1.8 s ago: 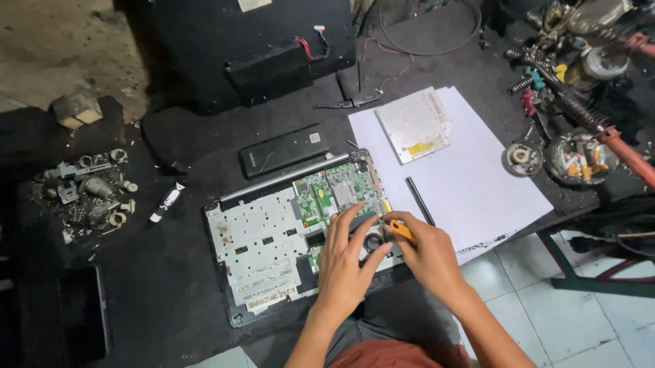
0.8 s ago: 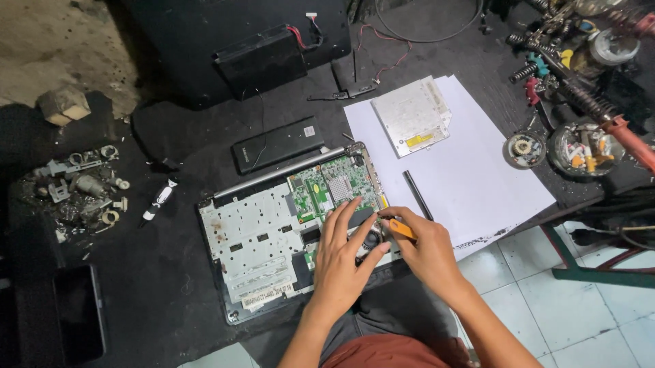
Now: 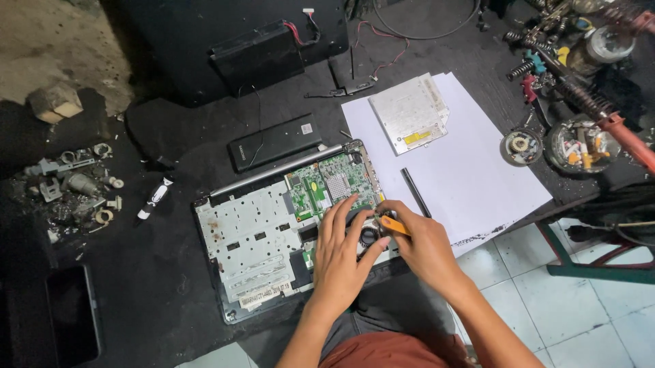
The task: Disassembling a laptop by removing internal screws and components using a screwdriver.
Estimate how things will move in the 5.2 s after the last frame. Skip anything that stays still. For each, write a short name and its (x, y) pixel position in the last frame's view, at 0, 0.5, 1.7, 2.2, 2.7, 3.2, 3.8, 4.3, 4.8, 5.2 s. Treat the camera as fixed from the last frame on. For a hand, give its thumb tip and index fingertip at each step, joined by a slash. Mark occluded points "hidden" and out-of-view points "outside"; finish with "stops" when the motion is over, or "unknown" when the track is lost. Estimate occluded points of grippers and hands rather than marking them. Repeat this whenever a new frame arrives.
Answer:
orange-handled brush: (393, 225) (398, 223) (434, 177) stops
black precision screwdriver: (417, 194) (417, 194) (432, 216) (410, 232) (410, 233) (392, 252) (397, 251) (395, 250) (396, 249) (402, 251)
left hand: (386, 239)/(373, 214) (378, 236)/(367, 215) (362, 261)/(357, 225) (367, 268)/(355, 222) (366, 269)/(354, 222) (368, 273)/(355, 224) (367, 272)/(354, 225) (366, 271)/(354, 223) (365, 272)/(355, 225) (353, 268)/(348, 238)
right hand: (395, 229)/(379, 211) (383, 227)/(391, 208) (426, 229)/(467, 178) (407, 245)/(429, 216) (407, 245)/(427, 219) (384, 252)/(387, 243) (388, 254)/(401, 243) (396, 255)/(406, 247) (386, 257)/(416, 245) (395, 257)/(423, 251)

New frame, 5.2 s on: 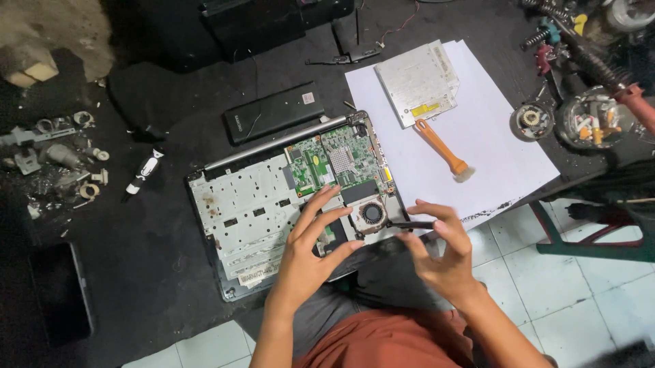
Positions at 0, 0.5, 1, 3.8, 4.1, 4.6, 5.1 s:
black precision screwdriver: (411, 225) (411, 224) (453, 209) (384, 227) (367, 239) (365, 245) (369, 235)
left hand: (359, 243)/(354, 212) (361, 241)/(363, 224) (381, 234)/(386, 230) (381, 367)/outside (216, 337)/(256, 341) (84, 266)/(27, 279) (78, 280)/outside
right hand: (402, 232)/(437, 223) (405, 231)/(432, 225) (432, 219)/(504, 193) (383, 236)/(406, 225) (360, 242)/(376, 246) (359, 253)/(374, 253) (366, 242)/(380, 235)

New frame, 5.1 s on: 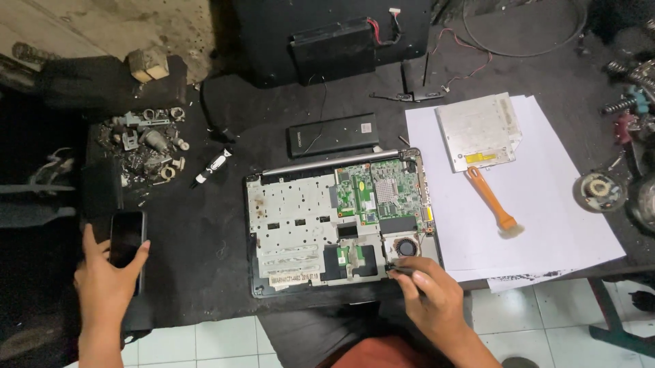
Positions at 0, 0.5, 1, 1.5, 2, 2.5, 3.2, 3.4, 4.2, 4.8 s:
black precision screwdriver: (403, 270) (398, 276) (398, 285) (408, 274) (412, 266) (412, 262) (435, 258) (430, 257) (485, 220) (487, 221)
left hand: (145, 246)/(82, 224) (146, 247)/(73, 230) (145, 247)/(81, 231) (145, 249)/(95, 237) (157, 243)/(111, 229) (380, 273)/(385, 239) (389, 271)/(389, 256) (388, 273)/(386, 263) (329, 146)/(332, 140) (326, 134)/(336, 121)
right hand: (399, 276)/(415, 273) (399, 279)/(404, 286) (382, 285)/(400, 293) (404, 277)/(423, 276) (409, 272)/(433, 265) (412, 272)/(434, 260) (423, 262)/(475, 252) (415, 261)/(467, 249) (469, 224)/(535, 203) (469, 227)/(533, 203)

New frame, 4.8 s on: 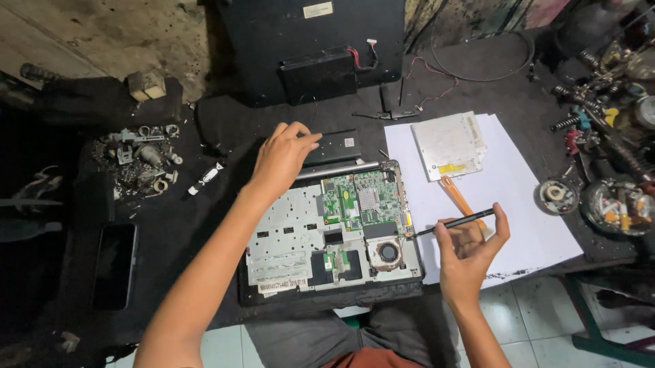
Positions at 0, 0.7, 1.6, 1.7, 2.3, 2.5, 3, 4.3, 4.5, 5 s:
black precision screwdriver: (455, 222) (457, 242) (477, 228) (477, 225) (483, 211) (473, 203) (462, 195) (449, 205) (455, 206) (432, 200)
laptop cooling fan: (387, 252) (387, 252) (387, 252) (387, 252) (387, 252) (387, 252) (387, 252) (367, 254) (370, 253) (373, 252)
left hand: (311, 147)/(321, 136) (370, 261)/(361, 226) (372, 257)/(368, 231) (373, 258)/(368, 231) (375, 254)/(367, 227) (379, 259)/(370, 230) (396, 268)/(384, 227) (372, 249)/(376, 240) (371, 250)/(375, 243) (370, 253)/(373, 245)
right hand: (440, 227)/(493, 204) (446, 227)/(502, 208) (453, 227)/(501, 209) (452, 227)/(501, 209) (454, 225)/(509, 209) (452, 224)/(504, 208) (448, 221)/(492, 202) (445, 226)/(494, 207) (454, 229)/(511, 221) (442, 231)/(447, 186)

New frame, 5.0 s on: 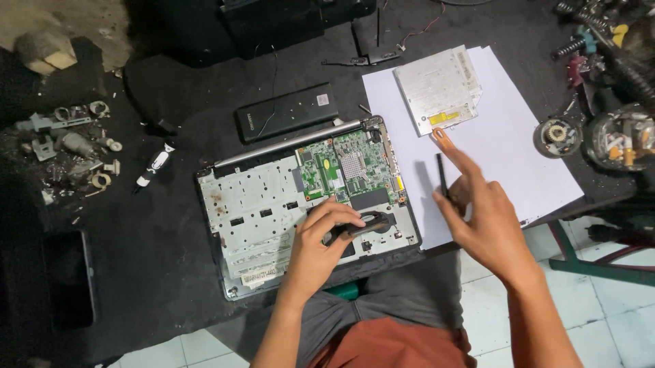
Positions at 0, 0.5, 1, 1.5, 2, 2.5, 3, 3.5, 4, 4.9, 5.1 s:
orange-handled brush: (450, 151) (449, 170) (454, 173) (471, 187) (401, 255) (438, 217) (467, 218) (420, 207) (407, 221) (385, 218) (385, 215)
black precision screwdriver: (443, 184) (402, 187) stops
laptop cooling fan: (361, 225) (361, 226) (363, 227) (365, 227) (360, 225) (356, 219) (344, 224) stops
left hand: (359, 231)/(362, 223) (358, 232)/(360, 225) (357, 232)/(361, 225) (358, 233)/(360, 227) (359, 230)/(359, 222) (356, 227)/(355, 216) (335, 219)/(343, 203) (334, 217)/(343, 202) (337, 217)/(345, 204) (343, 215)/(348, 204) (342, 216)/(347, 204)
right hand: (438, 197)/(442, 144) (445, 176)/(465, 176) (441, 175)/(470, 190) (461, 188)/(466, 202) (398, 265)/(386, 251) (436, 221)/(421, 215) (452, 216)/(467, 210) (419, 219)/(410, 210) (399, 223)/(391, 219) (367, 220)/(365, 215) (368, 219)/(375, 209)

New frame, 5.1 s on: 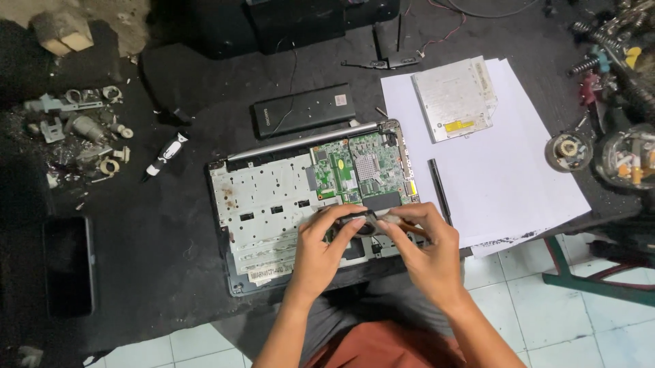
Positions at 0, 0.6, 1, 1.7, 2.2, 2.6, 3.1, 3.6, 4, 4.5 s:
orange-handled brush: (399, 220) (394, 222) (393, 220) (404, 219) (397, 218) (388, 220) (381, 218) (381, 217) (382, 235) (488, 183)
laptop cooling fan: (361, 223) (358, 222) (357, 222) (359, 223) (361, 224) (359, 225) (355, 228) (352, 225) (347, 230) (356, 219)
left hand: (360, 218)/(366, 206) (356, 214)/(362, 202) (358, 213)/(364, 202) (361, 214)/(366, 205) (360, 216)/(367, 208) (360, 214)/(365, 205) (356, 215)/(363, 206) (351, 213)/(360, 204) (347, 211)/(358, 205) (356, 222)/(356, 203)
right hand: (385, 223)/(392, 212) (385, 225)/(387, 215) (381, 224)/(381, 215) (381, 224)/(398, 209) (383, 223)/(389, 210) (393, 218)/(385, 219) (393, 214)/(388, 220) (386, 217)/(384, 222) (388, 236)/(386, 240) (471, 182)/(485, 168)

